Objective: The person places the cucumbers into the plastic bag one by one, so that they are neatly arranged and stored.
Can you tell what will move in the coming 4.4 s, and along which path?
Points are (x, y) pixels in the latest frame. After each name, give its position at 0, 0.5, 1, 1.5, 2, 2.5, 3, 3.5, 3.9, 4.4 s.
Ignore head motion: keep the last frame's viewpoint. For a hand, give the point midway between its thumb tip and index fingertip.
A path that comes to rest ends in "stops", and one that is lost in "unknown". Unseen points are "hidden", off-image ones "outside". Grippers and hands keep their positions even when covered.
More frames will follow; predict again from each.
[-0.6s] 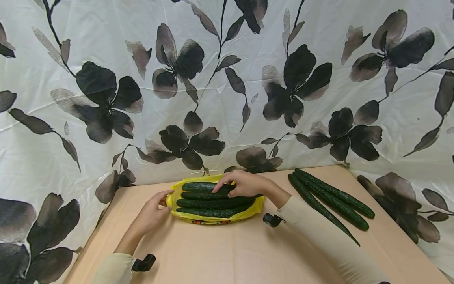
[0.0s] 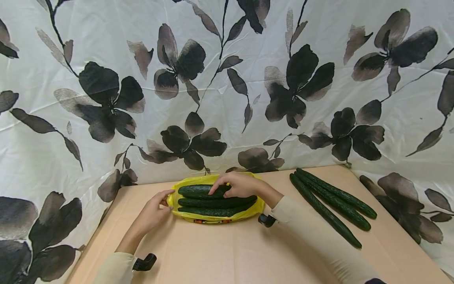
right hand: (215, 196) (214, 195) (214, 192) (213, 192) (213, 191) (214, 191) (214, 190) (214, 191) (214, 189) (215, 186)

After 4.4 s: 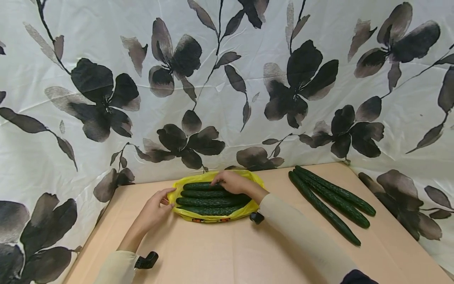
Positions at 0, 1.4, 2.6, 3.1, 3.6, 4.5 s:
long dark green cucumber: (323, 207) (323, 207) (323, 207) (323, 207) (325, 217) (323, 218)
right hand: (214, 185) (257, 188) (310, 196) (322, 206) (323, 221) (319, 224)

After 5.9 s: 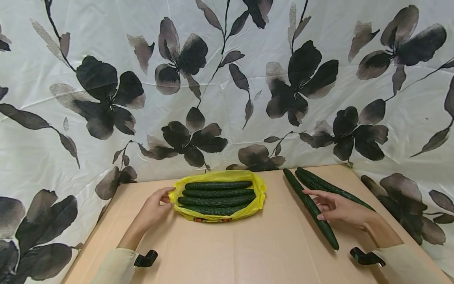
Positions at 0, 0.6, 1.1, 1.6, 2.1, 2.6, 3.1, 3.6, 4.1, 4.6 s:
long dark green cucumber: (312, 208) (298, 202) (287, 193) (269, 182) (252, 178) (235, 173) (222, 174) (209, 179) (214, 189) (216, 199)
right hand: (312, 204) (298, 198) (286, 191) (270, 183) (252, 181) (238, 179) (228, 180) (219, 184) (226, 194) (226, 200)

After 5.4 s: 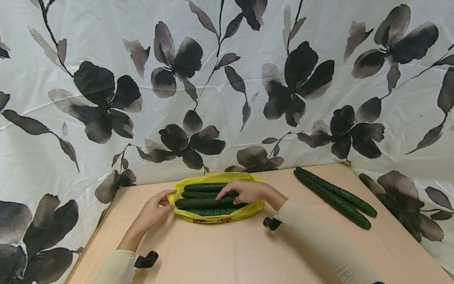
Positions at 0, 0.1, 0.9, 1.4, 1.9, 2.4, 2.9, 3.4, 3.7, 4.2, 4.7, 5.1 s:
dark green cucumber: (333, 199) (333, 199) (333, 199) (333, 199) (333, 199) (333, 199) (332, 200) (330, 200) (329, 200) (327, 202) (324, 204) (323, 204)
right hand: (223, 203) (223, 204) (242, 190) (269, 189) (301, 190) (323, 192) (332, 197) (330, 200) (331, 201) (328, 202) (323, 205) (321, 206)

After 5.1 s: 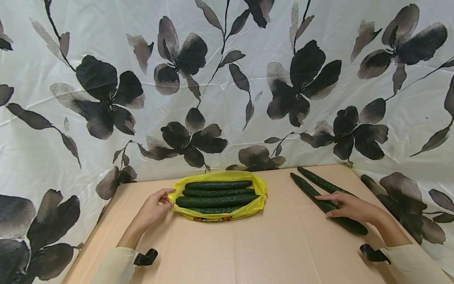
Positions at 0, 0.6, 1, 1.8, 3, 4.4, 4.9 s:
dark green cucumber: (327, 206) (327, 204) (328, 205) (303, 188) (247, 170) (218, 183) (220, 188)
right hand: (322, 207) (321, 205) (320, 204) (301, 190) (252, 178) (224, 189) (226, 193)

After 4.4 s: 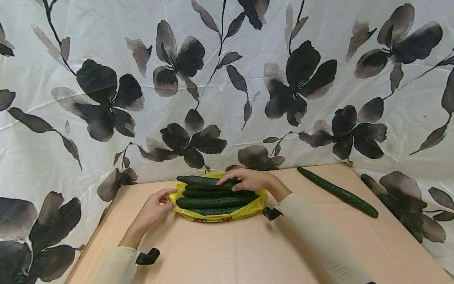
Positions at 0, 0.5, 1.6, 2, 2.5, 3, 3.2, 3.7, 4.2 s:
right hand: (224, 188) (225, 192) (223, 192) (226, 189) (242, 177) (267, 171) (276, 170) (298, 172) (314, 176)

